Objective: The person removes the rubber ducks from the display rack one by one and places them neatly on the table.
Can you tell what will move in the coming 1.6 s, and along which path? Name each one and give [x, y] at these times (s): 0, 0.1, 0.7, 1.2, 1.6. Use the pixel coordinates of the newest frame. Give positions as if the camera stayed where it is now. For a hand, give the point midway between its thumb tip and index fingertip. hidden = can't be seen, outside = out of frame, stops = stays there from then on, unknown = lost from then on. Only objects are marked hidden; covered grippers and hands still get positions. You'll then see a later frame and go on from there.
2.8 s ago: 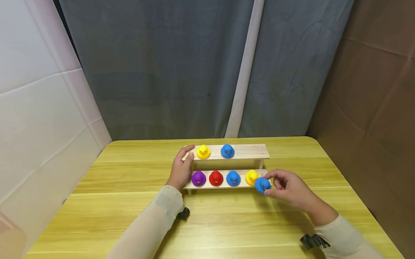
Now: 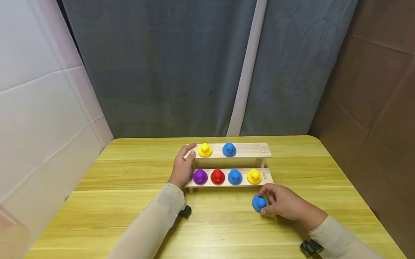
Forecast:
right hand: [250, 203] [250, 201] [246, 179] [236, 163] [229, 153]

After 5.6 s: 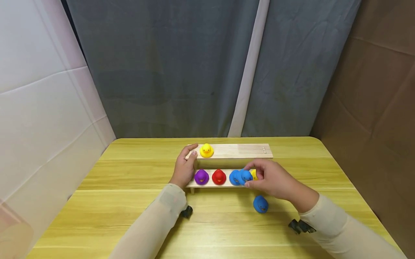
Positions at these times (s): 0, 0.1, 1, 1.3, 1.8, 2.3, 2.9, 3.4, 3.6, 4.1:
blue rubber duck: [245, 178] [245, 180] [245, 193] [246, 197] [245, 202] [243, 203] stops
right hand: [235, 178] [236, 180] [236, 193] [236, 198] [234, 203] [233, 205] [233, 206] [233, 203] [235, 191] [254, 152]

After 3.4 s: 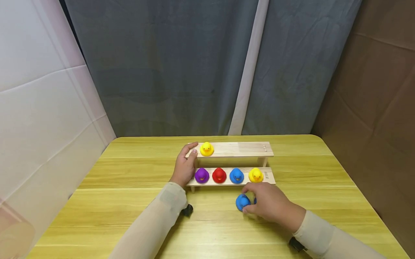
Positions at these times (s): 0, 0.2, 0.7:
right hand: [233, 202] [235, 189] [254, 150]

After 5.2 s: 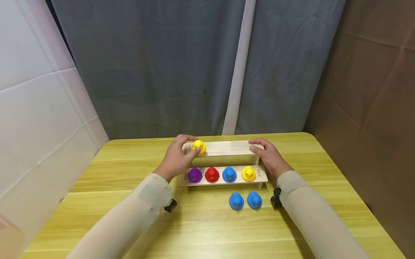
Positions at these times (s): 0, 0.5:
yellow rubber duck: [199, 147] [204, 161]
left hand: [190, 146] [196, 161]

